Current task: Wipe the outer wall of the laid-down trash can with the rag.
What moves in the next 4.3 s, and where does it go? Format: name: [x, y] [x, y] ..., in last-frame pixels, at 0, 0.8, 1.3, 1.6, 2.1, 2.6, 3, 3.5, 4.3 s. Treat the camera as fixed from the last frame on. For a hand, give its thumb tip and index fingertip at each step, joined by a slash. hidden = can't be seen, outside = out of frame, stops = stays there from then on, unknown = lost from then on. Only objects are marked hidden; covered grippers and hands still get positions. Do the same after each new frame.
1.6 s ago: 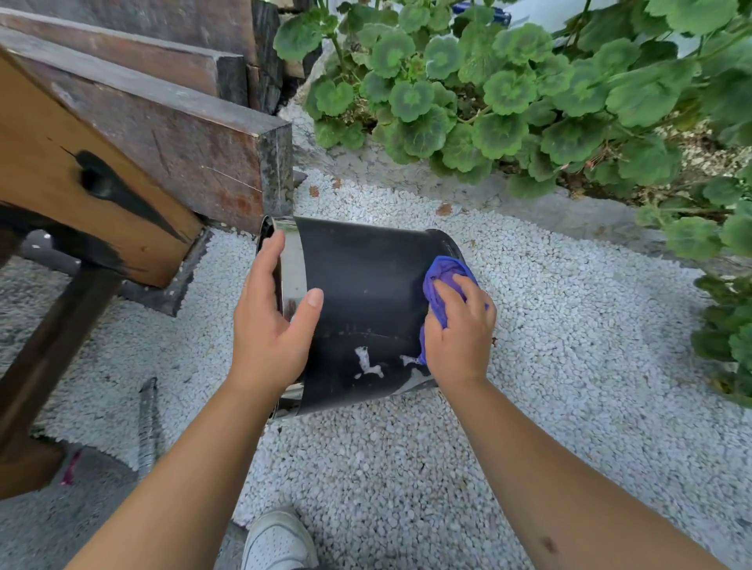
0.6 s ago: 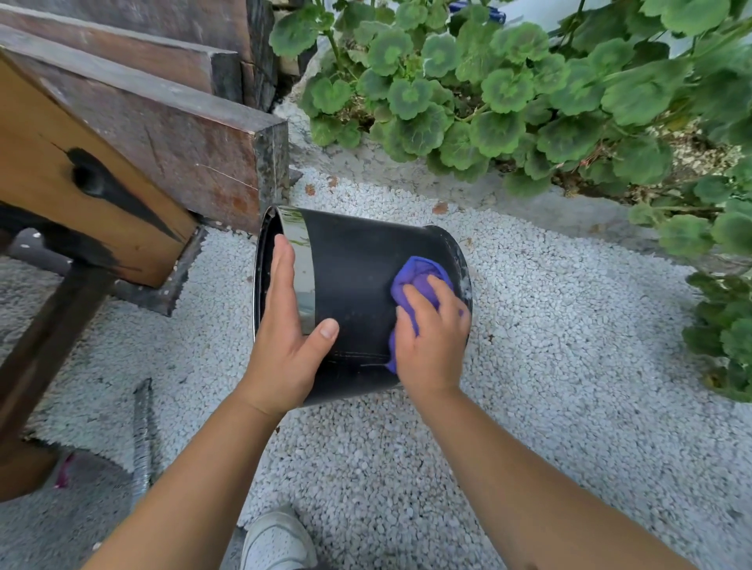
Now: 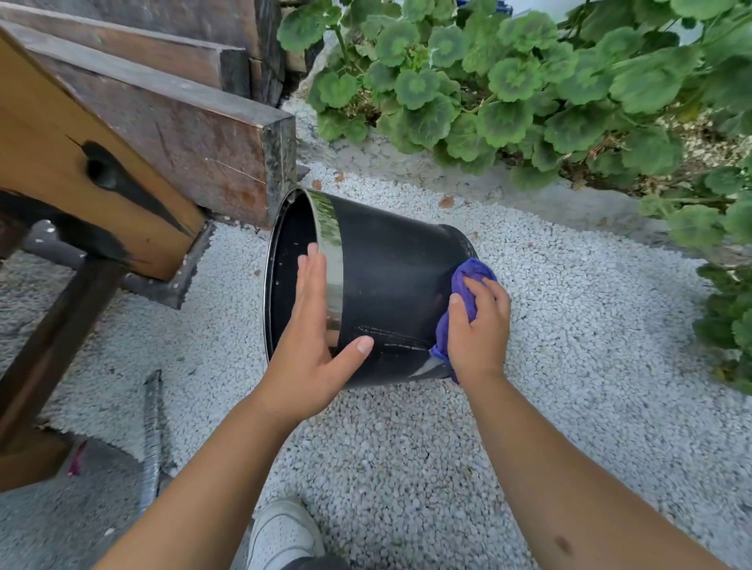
black trash can with silver rim: [370, 291] [382, 298] [374, 301] [370, 299] [360, 300] [356, 301] [359, 298] [357, 296] [364, 299]
purple rag: [463, 296] [373, 266] [442, 281] [468, 289] [413, 263] [390, 270] [379, 282] [386, 286] [449, 277]
left hand: [372, 330]/[316, 249] [358, 269]/[331, 227] [332, 268]/[305, 223] [348, 268]/[315, 219] [353, 264]/[342, 225] [357, 271]/[356, 297] [342, 265]/[338, 291] [349, 269]/[348, 286] [321, 257]/[322, 230]
right hand: [455, 298]/[462, 281] [364, 280]/[371, 258] [439, 304]/[438, 285] [462, 306]/[463, 285] [419, 232]/[413, 233] [410, 233]/[402, 220] [410, 238]/[412, 244] [421, 275]/[427, 234] [444, 280]/[456, 252]

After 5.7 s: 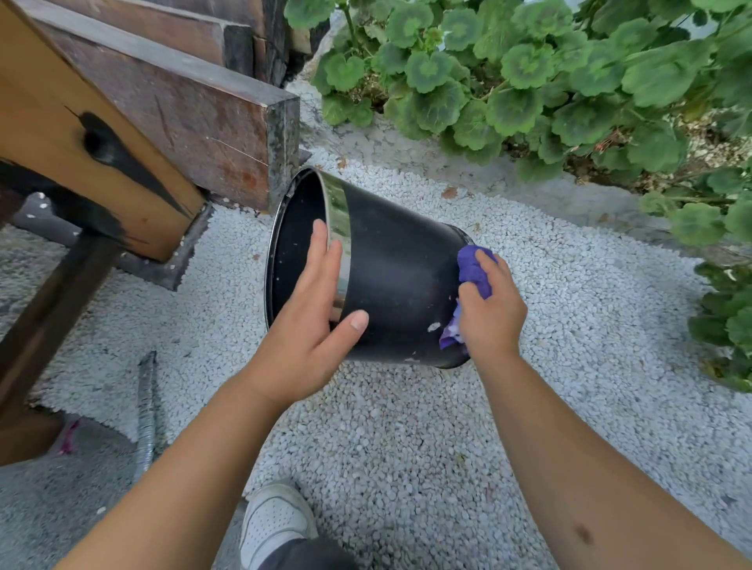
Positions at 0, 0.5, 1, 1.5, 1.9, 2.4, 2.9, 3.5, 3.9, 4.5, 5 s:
black trash can with silver rim: [370, 273] [380, 285] [378, 284] [385, 287] [385, 286] [387, 283] [377, 283] [379, 284] [397, 271] [395, 276] [386, 272]
purple rag: [469, 286] [454, 247] [382, 259] [475, 288] [475, 245] [434, 264] [479, 288] [483, 275] [398, 218] [480, 253] [505, 268]
left hand: [366, 304]/[335, 233] [343, 241]/[330, 202] [340, 234]/[324, 203] [353, 239]/[334, 200] [343, 227]/[324, 195] [343, 224]/[322, 197] [358, 280]/[334, 221] [379, 274]/[365, 240] [381, 203]/[378, 229] [366, 219]/[355, 205] [391, 308]/[337, 215]
right hand: [470, 287]/[476, 255] [459, 233]/[461, 197] [382, 273]/[383, 230] [475, 291]/[483, 257] [476, 245]/[476, 207] [435, 282]/[436, 239] [480, 277]/[488, 248] [486, 243]/[474, 220] [397, 228]/[402, 178] [476, 268]/[484, 230] [504, 256]/[525, 226]

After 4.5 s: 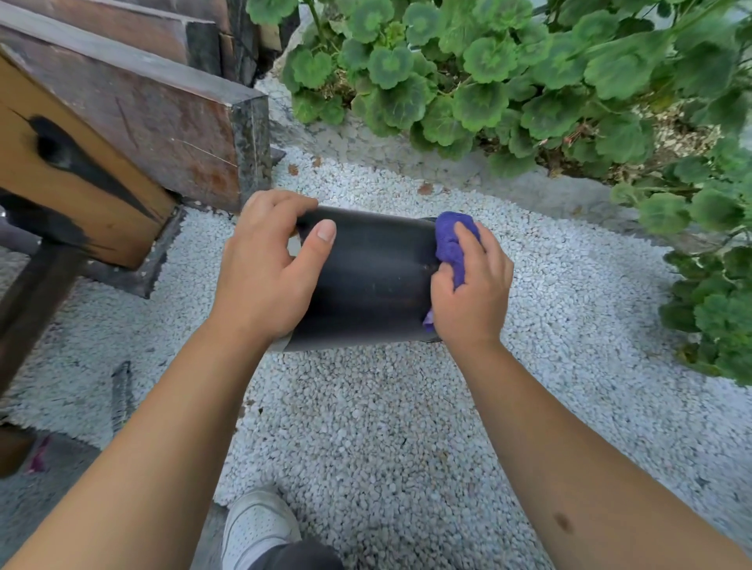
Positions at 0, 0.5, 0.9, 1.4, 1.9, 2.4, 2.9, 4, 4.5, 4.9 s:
black trash can with silver rim: [361, 277] [355, 273] [354, 308] [354, 307] [360, 304] [351, 272] [349, 299] [345, 280] [354, 275] [359, 275]
purple rag: [451, 250] [477, 264] [456, 263] [347, 237] [467, 274] [434, 343] [433, 348] [449, 365] [452, 330] [355, 402]
left hand: [325, 221]/[319, 206] [354, 311]/[298, 217] [310, 234]/[290, 184] [302, 230]/[286, 196] [303, 233]/[279, 221] [298, 170]/[264, 193] [293, 222]/[278, 240] [308, 210]/[267, 224] [338, 208]/[290, 211] [339, 209]/[295, 212]
right hand: [447, 266]/[455, 227] [476, 252]/[496, 221] [454, 239]/[444, 213] [354, 262]/[347, 214] [470, 245]/[459, 228] [426, 344]/[459, 316] [432, 323]/[423, 317] [461, 340]/[451, 336] [457, 313]/[450, 302] [334, 412]/[360, 381]

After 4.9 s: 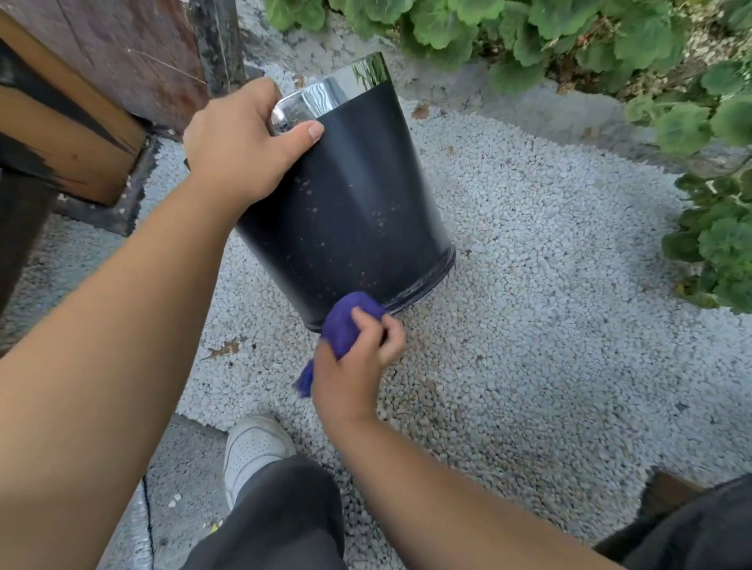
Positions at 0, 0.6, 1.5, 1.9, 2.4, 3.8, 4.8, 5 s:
black trash can with silver rim: [341, 200] [339, 200] [332, 185] [324, 200] [322, 207] [332, 212] [340, 202] [339, 194]
purple rag: [341, 333] [425, 268] [395, 342] [381, 371] [432, 307] [323, 360] [438, 316] [460, 271]
left hand: [314, 121]/[265, 126] [320, 117]/[299, 75] [253, 98]/[250, 133] [252, 49]/[210, 93] [297, 113]/[235, 52] [332, 145]/[304, 96] [278, 127]/[266, 128] [317, 91]/[262, 101]
right hand: [321, 342]/[345, 312] [418, 272]/[436, 242] [405, 322]/[384, 313] [383, 358]/[367, 339] [443, 296]/[450, 271] [324, 407]/[308, 350] [445, 310]/[453, 281] [465, 265]/[482, 240]

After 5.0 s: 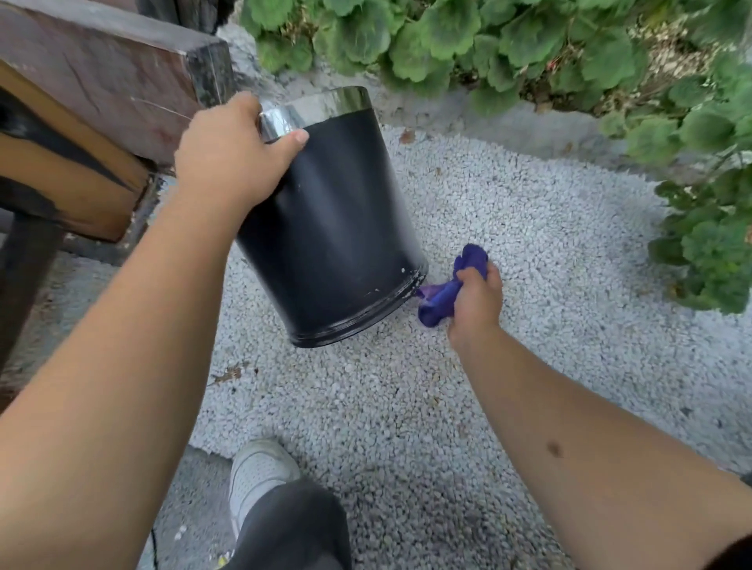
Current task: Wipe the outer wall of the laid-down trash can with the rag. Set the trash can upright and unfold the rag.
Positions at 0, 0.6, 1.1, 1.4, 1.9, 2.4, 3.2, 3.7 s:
black trash can with silver rim: [329, 221] [329, 219] [334, 226] [318, 221] [324, 230] [313, 233] [308, 166] [271, 149]
purple rag: [452, 287] [405, 286] [270, 389] [349, 370] [473, 200] [456, 192] [457, 173] [491, 147]
left hand: [304, 129]/[254, 140] [305, 138]/[258, 147] [298, 145]/[259, 156] [278, 145]/[229, 168] [287, 229]/[278, 222] [248, 217]/[221, 181] [213, 199]/[224, 169] [205, 153]/[147, 126]
right hand: [457, 281]/[472, 256] [409, 291]/[420, 256] [273, 401]/[269, 347] [351, 353]/[327, 340] [501, 162]/[474, 163] [416, 157]/[423, 140] [431, 157]/[426, 133] [484, 84]/[467, 97]

